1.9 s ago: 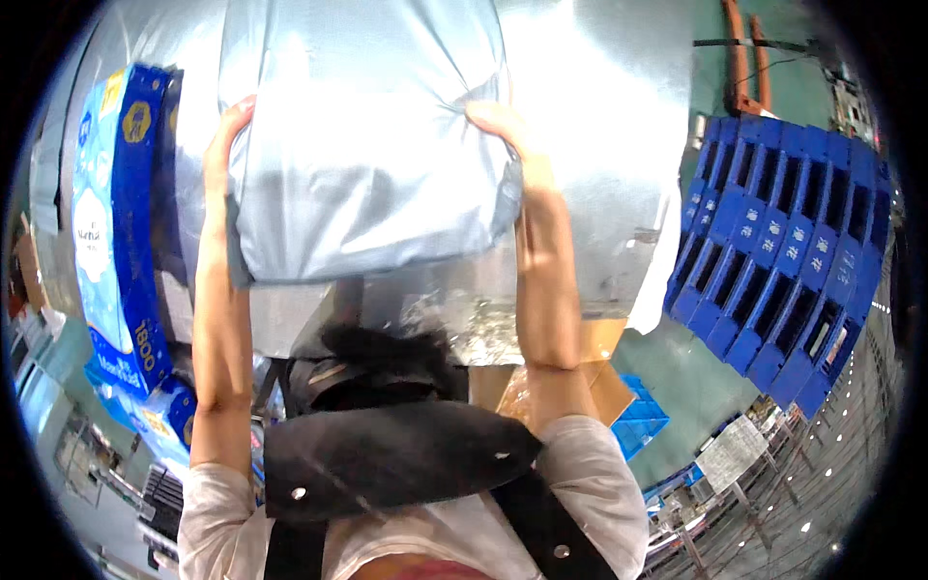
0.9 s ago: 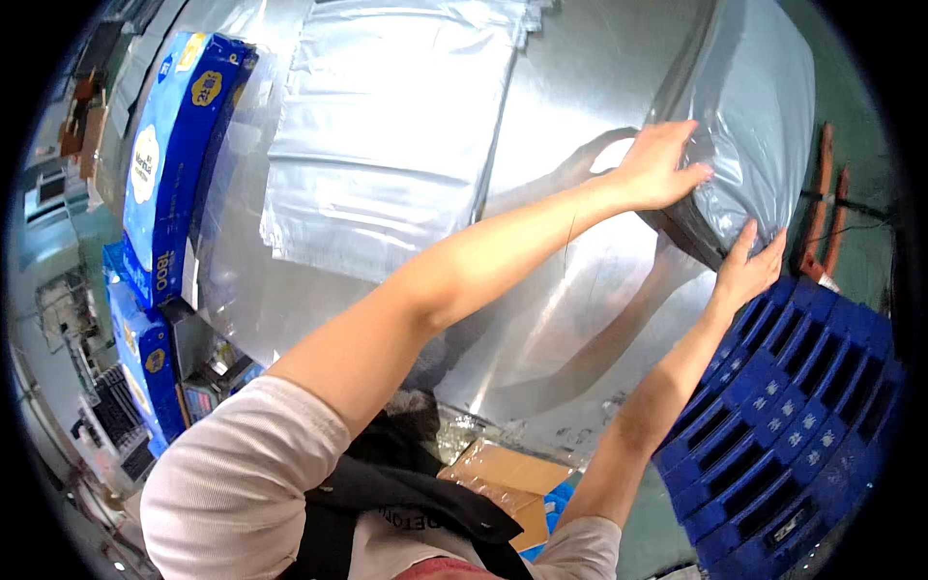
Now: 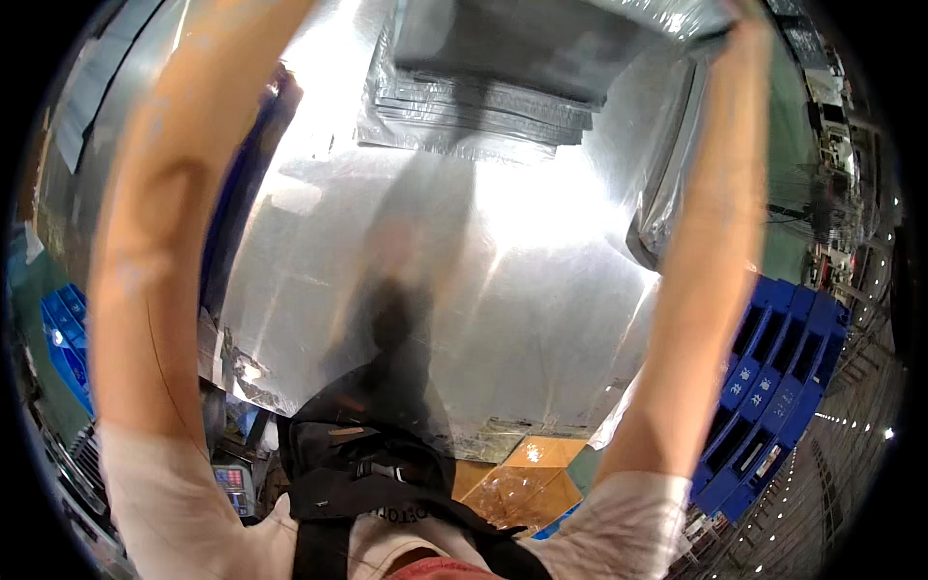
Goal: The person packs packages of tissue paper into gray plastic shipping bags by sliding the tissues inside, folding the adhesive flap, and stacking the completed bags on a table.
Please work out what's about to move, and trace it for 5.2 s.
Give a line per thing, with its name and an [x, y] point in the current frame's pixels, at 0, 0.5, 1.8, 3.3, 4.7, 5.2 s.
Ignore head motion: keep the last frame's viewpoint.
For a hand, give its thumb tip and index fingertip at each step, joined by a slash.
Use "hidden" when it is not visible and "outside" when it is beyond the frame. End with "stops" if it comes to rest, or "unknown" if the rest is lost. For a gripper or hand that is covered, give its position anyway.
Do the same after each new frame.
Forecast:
stack of flat gray shipping bags: [508, 51] [486, 66] [355, 169] stops
blue Manhua tissue pack: [249, 181] [249, 181] [224, 157] [407, 438] [389, 433] hidden
gray plastic shipping bag: hidden hidden hidden [451, 195] [428, 306] [406, 366]
left hand: outside outside [134, 215]/[140, 214] [377, 239]/[385, 226] [330, 419]/[328, 409] [315, 449]/[307, 450]
right hand: [712, 22]/[702, 12] outside [350, 266]/[361, 248] [487, 312]/[533, 289] [449, 440]/[451, 437] [433, 457]/[444, 455]

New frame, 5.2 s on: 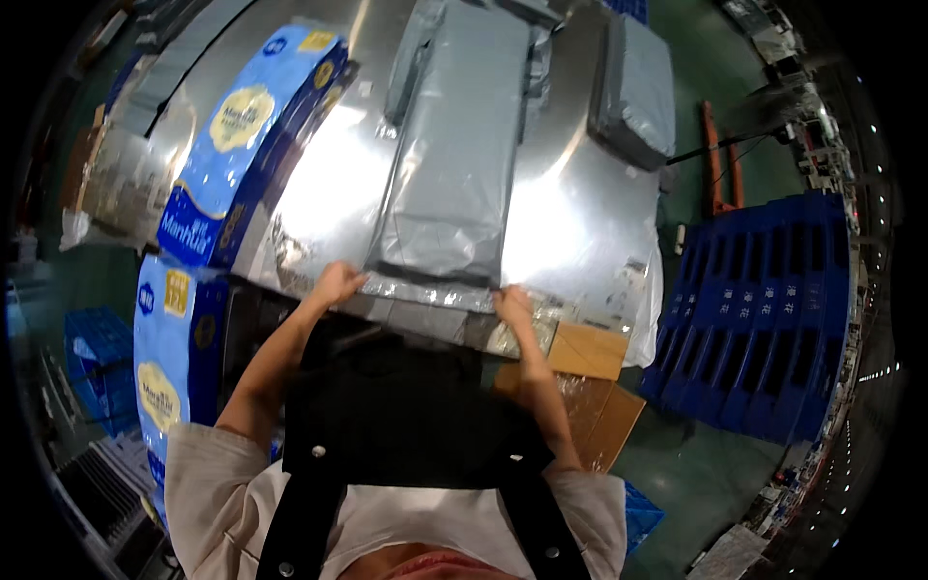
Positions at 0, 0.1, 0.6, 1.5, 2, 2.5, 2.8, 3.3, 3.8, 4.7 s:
gray plastic shipping bag: [461, 145] [460, 157] [448, 193] [445, 168] [429, 219] [430, 202] [430, 198] [603, 156] [653, 108] [669, 96]
blue Manhua tissue pack: [174, 370] [174, 370] [174, 370] [174, 370] [174, 370] [174, 370] [174, 370] [174, 370] [174, 370] [217, 314]
left hand: [364, 278]/[353, 286] [364, 280]/[355, 295] [361, 276]/[364, 286] [345, 289]/[351, 297] [341, 248]/[366, 230] [357, 217]/[366, 212] [372, 173]/[386, 192] [608, 93]/[602, 102] [673, 129]/[648, 80] [174, 277]/[177, 276]
right hand: [490, 290]/[500, 298] [480, 285]/[496, 300] [378, 272]/[380, 259] [435, 339]/[438, 340] [497, 287]/[485, 266] [497, 241]/[493, 235] [495, 205]/[502, 206] [685, 179]/[676, 168] [706, 161]/[713, 152] [252, 343]/[265, 315]

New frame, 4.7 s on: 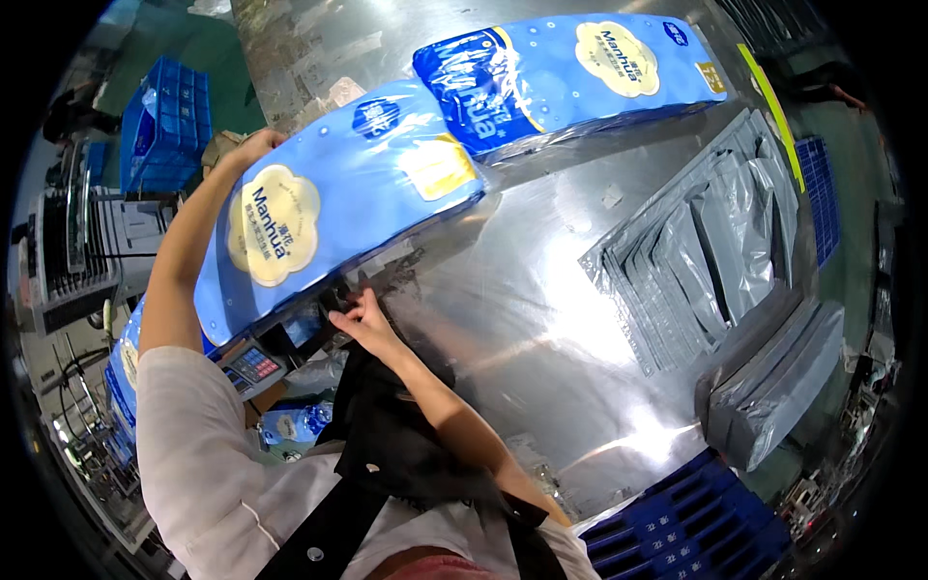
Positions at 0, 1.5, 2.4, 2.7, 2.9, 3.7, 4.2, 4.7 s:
blue Manhua tissue pack: [312, 217] [567, 481] [562, 432] [571, 399] [578, 401] [540, 380] [540, 380] hidden
gray plastic shipping bag: hidden hidden [725, 285] [713, 268] [730, 267] [705, 291] [528, 399] [510, 448]
left hand: [294, 152]/[297, 150] [460, 415]/[485, 388] [609, 260]/[623, 251] [642, 238]/[647, 230] [685, 240]/[677, 228] [629, 239]/[624, 233] [370, 401]/[383, 387] [366, 413]/[351, 405]
right hand: [336, 316]/[365, 282] [522, 485]/[543, 457] [688, 364]/[717, 361] [698, 299]/[691, 310] [704, 290]/[704, 301] [679, 357]/[665, 352] [441, 473]/[444, 470] [446, 485]/[452, 486]

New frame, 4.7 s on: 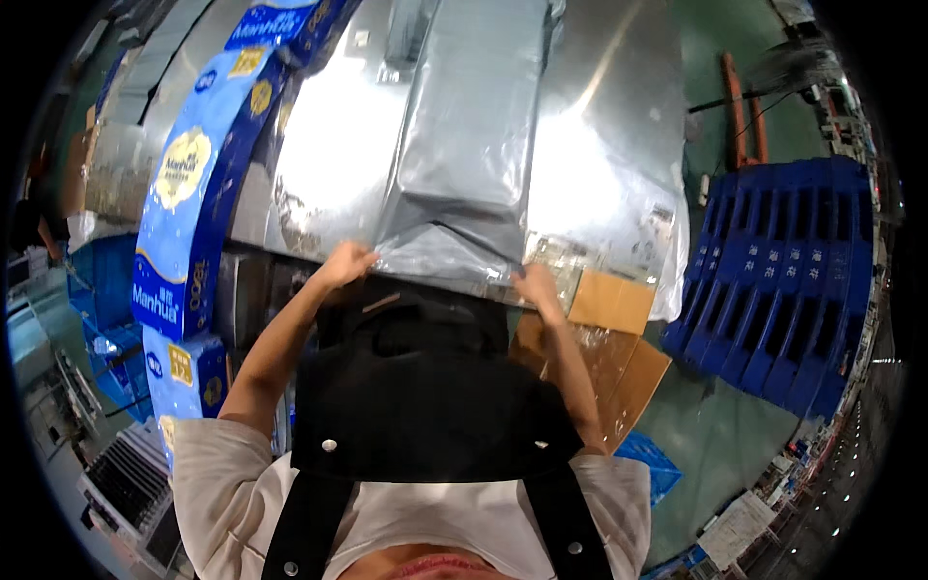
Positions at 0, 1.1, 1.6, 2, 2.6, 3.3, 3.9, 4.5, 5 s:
gray plastic shipping bag: [467, 123] [440, 222] [448, 214] [458, 167] [487, 131] [640, 91] [638, 54] stops
blue Manhua tissue pack: [196, 181] [196, 181] [196, 181] [196, 181] [196, 181] [196, 181] [217, 158] [216, 170] [250, 151]
left hand: [377, 255]/[364, 267] [367, 248]/[359, 255] [357, 227]/[364, 205] [354, 202]/[356, 195] [419, 105]/[432, 124] [617, 164]/[588, 111] [173, 133]/[167, 129] [140, 185]/[159, 176] [158, 179]/[186, 169]
right hand: [505, 269]/[516, 273] [457, 311]/[457, 305] [523, 273]/[506, 253] [541, 222]/[539, 215] [550, 152]/[538, 153] [640, 177]/[676, 180] [519, 144]/[546, 134] [213, 176]/[217, 181] [329, 123]/[317, 128]

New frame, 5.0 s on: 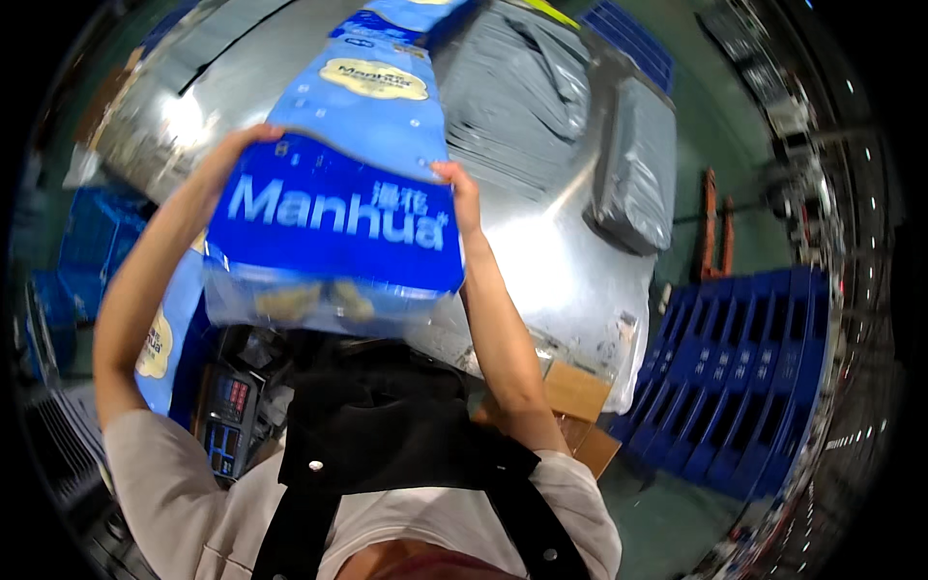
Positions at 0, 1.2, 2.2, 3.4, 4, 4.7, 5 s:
blue Manhua tissue pack: [355, 152] [510, 227] [482, 255] hidden hidden hidden hidden
gray plastic shipping bag: hidden [526, 99] [539, 110] [473, 243] [480, 252] [455, 294] [442, 298]
left hand: [284, 127]/[305, 136] [497, 81]/[489, 61] [515, 117]/[515, 112] [385, 342]/[389, 326] [382, 328]/[369, 339] [382, 312]/[376, 311] [360, 319]/[354, 325]
right hand: [442, 161]/[424, 161] [562, 119]/[566, 134] [553, 129]/[570, 118] [461, 381]/[457, 375] [437, 338]/[446, 333] [416, 347]/[418, 343] [512, 463]/[515, 446]

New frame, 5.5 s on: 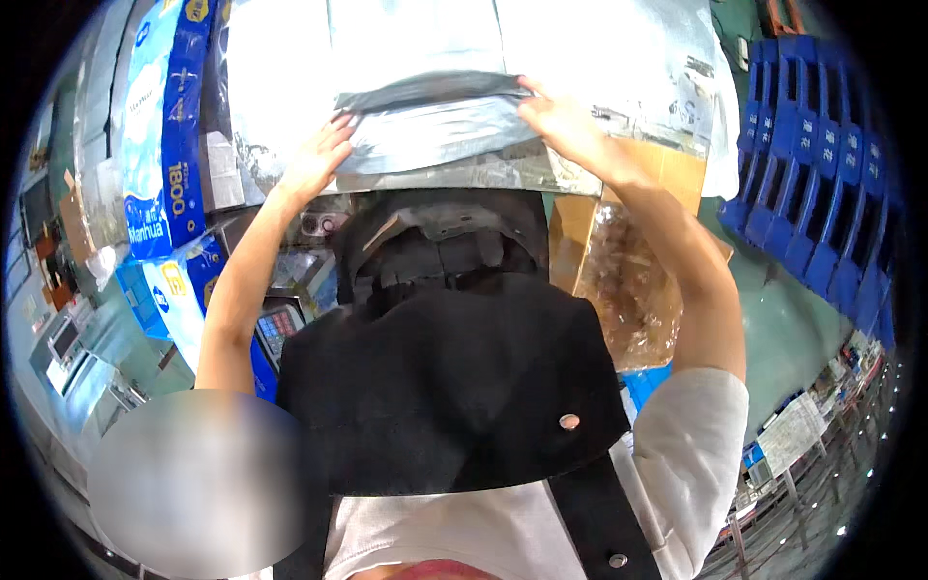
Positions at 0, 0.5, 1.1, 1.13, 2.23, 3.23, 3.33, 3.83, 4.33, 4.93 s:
gray plastic shipping bag: [423, 65] [391, 11] outside outside hidden hidden hidden hidden hidden hidden
blue Manhua tissue pack: [162, 116] [162, 116] [162, 116] [162, 116] [162, 116] [269, 7] [330, 9] [445, 20] [448, 14] [436, 27]
left hand: [336, 155]/[346, 142] [292, 48]/[299, 42] unknown
right hand: [529, 119]/[519, 110] outside unknown

